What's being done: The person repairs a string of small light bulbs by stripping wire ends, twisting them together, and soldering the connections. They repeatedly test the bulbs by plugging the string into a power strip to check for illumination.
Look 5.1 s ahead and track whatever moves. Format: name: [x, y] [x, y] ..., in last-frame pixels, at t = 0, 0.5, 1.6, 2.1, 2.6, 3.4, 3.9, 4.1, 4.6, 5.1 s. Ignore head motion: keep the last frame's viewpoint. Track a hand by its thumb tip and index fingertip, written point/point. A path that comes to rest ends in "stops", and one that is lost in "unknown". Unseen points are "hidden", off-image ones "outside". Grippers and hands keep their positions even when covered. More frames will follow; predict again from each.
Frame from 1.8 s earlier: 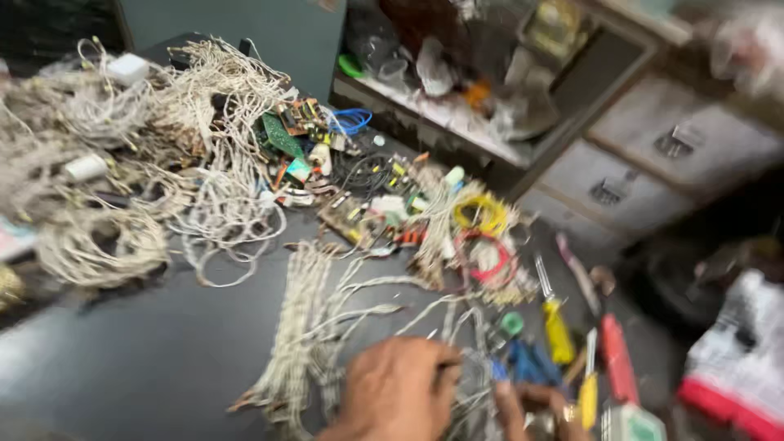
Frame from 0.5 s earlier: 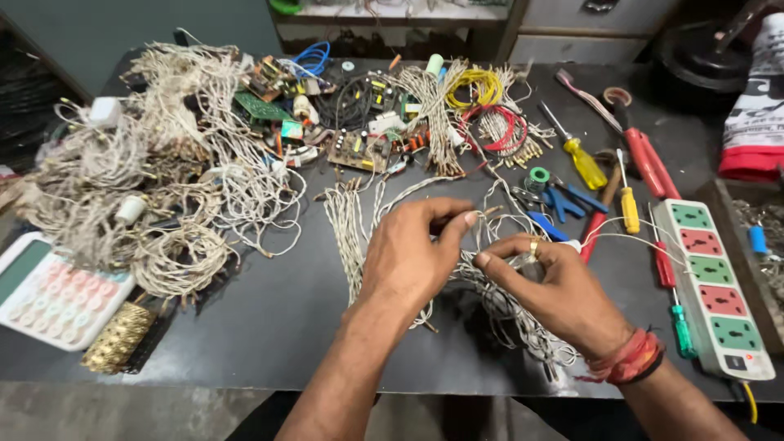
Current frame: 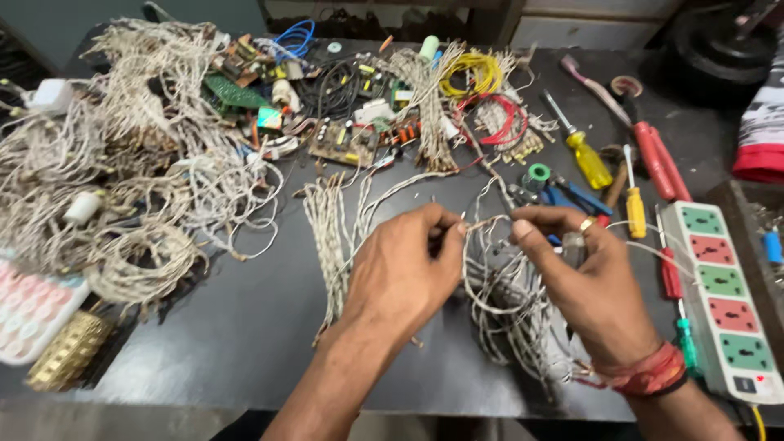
white wire string of small bulbs: [480, 272] [495, 278] [491, 270] [494, 282] [493, 279] [511, 304] [522, 312] [524, 312] [529, 311] [533, 299]
clear-handled tester screwdriver: [572, 251] [574, 257] [556, 259] [556, 261] [585, 260] [674, 246] [651, 247] [649, 248] [642, 243] [620, 240]
left hand: [458, 231]/[454, 227] [474, 236]/[466, 235] [484, 240]/[472, 232] [486, 250]/[468, 249] [480, 246]/[469, 241] [495, 275]/[488, 266] [511, 294]/[505, 288] stops
right hand: [519, 235]/[513, 225] [518, 243]/[513, 230] [506, 251]/[502, 244] [512, 252]/[508, 252] [553, 224]/[532, 231] outside/[722, 234] [738, 207]/[689, 241] [736, 204]/[685, 238] [724, 204]/[679, 234] [695, 197]/[659, 221]

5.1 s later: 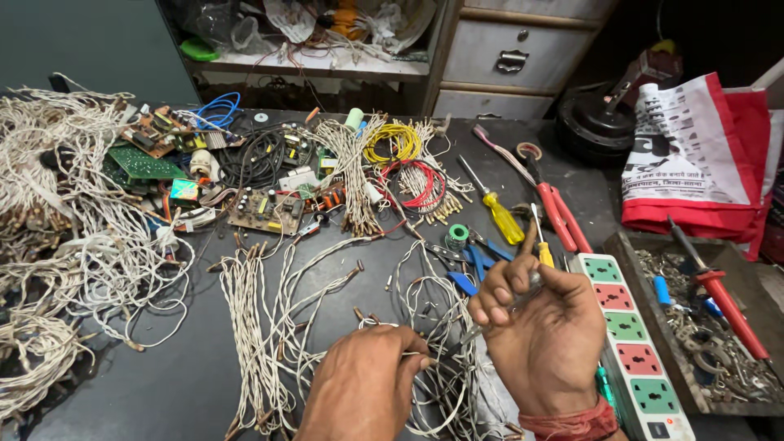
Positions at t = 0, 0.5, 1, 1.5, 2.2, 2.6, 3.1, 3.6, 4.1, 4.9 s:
white wire string of small bulbs: [441, 365] [437, 361] [434, 363] [421, 368] [427, 356] stops
clear-handled tester screwdriver: [502, 306] [498, 302] [498, 306] [486, 309] [492, 300] stops
left hand: [422, 363]/[421, 352] [422, 362]/[418, 352] [418, 362]/[416, 351] [404, 360]/[403, 355] [414, 349]/[412, 342] stops
right hand: [552, 266]/[528, 288] [545, 262]/[520, 273] [543, 267]/[527, 283] [532, 267]/[516, 284] [536, 262]/[519, 273] [536, 261]/[519, 275] [533, 261]/[514, 276] [532, 261]/[513, 264] [526, 259]/[508, 266] [524, 259]/[503, 269]

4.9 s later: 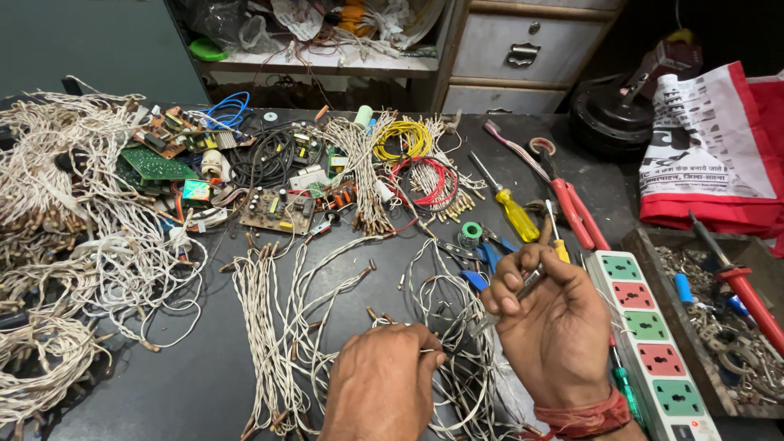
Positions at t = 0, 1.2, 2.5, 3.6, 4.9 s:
white wire string of small bulbs: [451, 364] [401, 329] [298, 347] [370, 351] [401, 309]
clear-handled tester screwdriver: [514, 299] hidden hidden [555, 314] [490, 305]
left hand: [438, 357]/[433, 351] [397, 281]/[392, 274] [272, 294]/[263, 290] [302, 310]/[302, 283] [425, 348]/[416, 335]
right hand: [555, 255]/[532, 266] [434, 362]/[445, 332] [328, 347]/[340, 330] [515, 284]/[507, 285] [442, 293]/[454, 284]

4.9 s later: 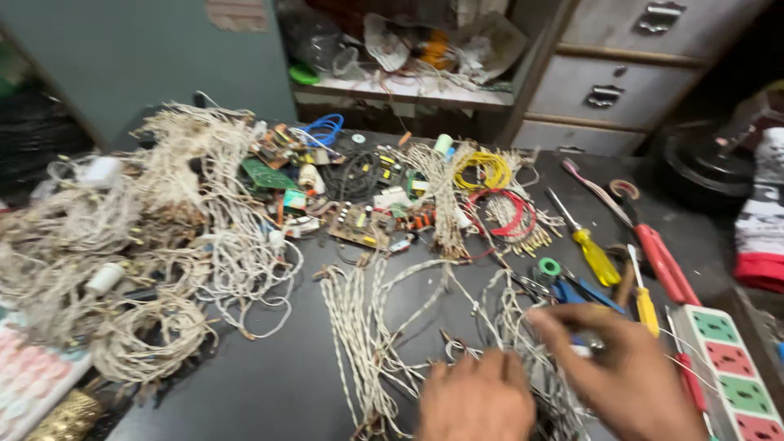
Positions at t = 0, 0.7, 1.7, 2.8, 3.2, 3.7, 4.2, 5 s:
white wire string of small bulbs: [490, 337] [511, 351] [522, 364] [532, 382] [541, 401] [544, 402] [541, 402] [544, 393]
clear-handled tester screwdriver: [590, 347] [584, 344] [610, 357] [670, 337] [652, 348] [644, 351] [639, 351] [616, 337]
left hand: [513, 381]/[504, 367] [531, 367]/[506, 384] [506, 334]/[502, 319] [519, 347]/[512, 345] [529, 371]/[516, 369] [533, 376]/[519, 379] [533, 376]/[519, 382] [527, 384]/[516, 385]
right hand: [539, 327]/[546, 320] [526, 338]/[525, 326] [564, 321]/[542, 305] [761, 310]/[703, 316] [753, 323]/[697, 330] [748, 327]/[684, 337] [740, 331]/[678, 338] [688, 303]/[652, 304]

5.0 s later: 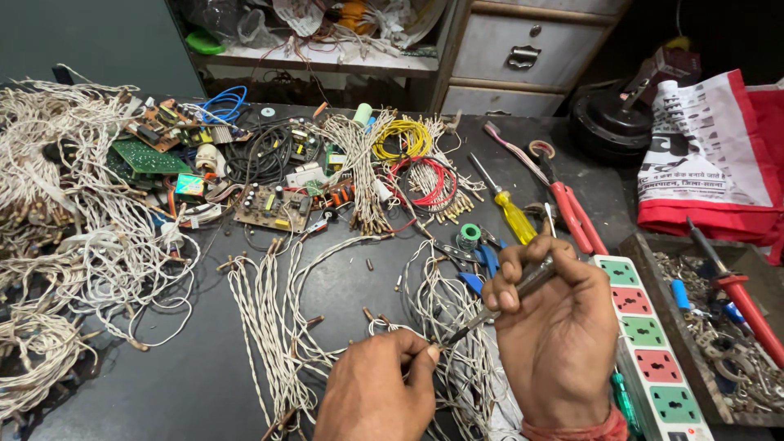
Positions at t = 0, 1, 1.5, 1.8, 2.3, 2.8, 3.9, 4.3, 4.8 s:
clear-handled tester screwdriver: [510, 296] [503, 298] [504, 302] [501, 306] [506, 306] [520, 315] [518, 315] [511, 309] [505, 302]
left hand: [433, 354]/[425, 357] [431, 353]/[423, 353] [425, 348]/[421, 349] [426, 350]/[425, 342] [427, 344]/[424, 341] [426, 340]/[421, 335] [433, 343]/[427, 343] [431, 346]/[425, 341] [430, 357]/[429, 354]
right hand: [573, 254]/[541, 258] [563, 256]/[532, 269] [576, 262]/[547, 281] [569, 269]/[540, 289] [583, 267]/[554, 288] [604, 291]/[570, 312] [597, 289]/[564, 314] [578, 280]/[545, 297] [563, 256]/[536, 264]

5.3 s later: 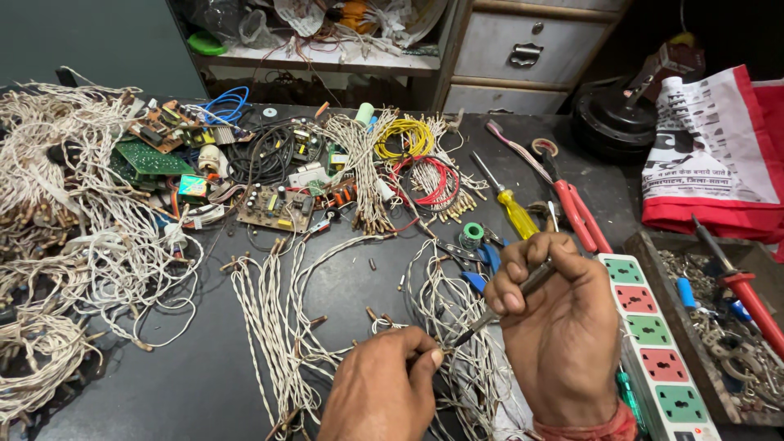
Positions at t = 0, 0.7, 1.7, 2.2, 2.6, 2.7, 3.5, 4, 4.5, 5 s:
white wire string of small bulbs: [453, 365] [452, 362] [457, 357] [457, 359] [448, 343] [448, 342] [442, 343] [441, 342] [442, 339] [447, 353]
clear-handled tester screwdriver: [510, 298] [509, 292] [528, 314] [531, 298] [564, 296] [537, 297] [500, 313] [500, 310] [549, 294] [545, 310]
left hand: [433, 357]/[430, 358] [431, 350]/[425, 348] [442, 333]/[437, 332] [447, 340]/[445, 339] [429, 316]/[423, 309] [429, 308]/[424, 301] [429, 309]/[420, 309] [430, 316]/[436, 312] [433, 312]/[433, 311] [441, 330]/[431, 325]
right hand: [568, 250]/[540, 264] [567, 244]/[541, 253] [605, 279]/[575, 302] [604, 252]/[578, 267] [545, 262]/[532, 272] [495, 281]/[492, 281] [457, 309]/[453, 299] [456, 311]/[450, 301] [606, 265]/[558, 270] [647, 288]/[588, 307]

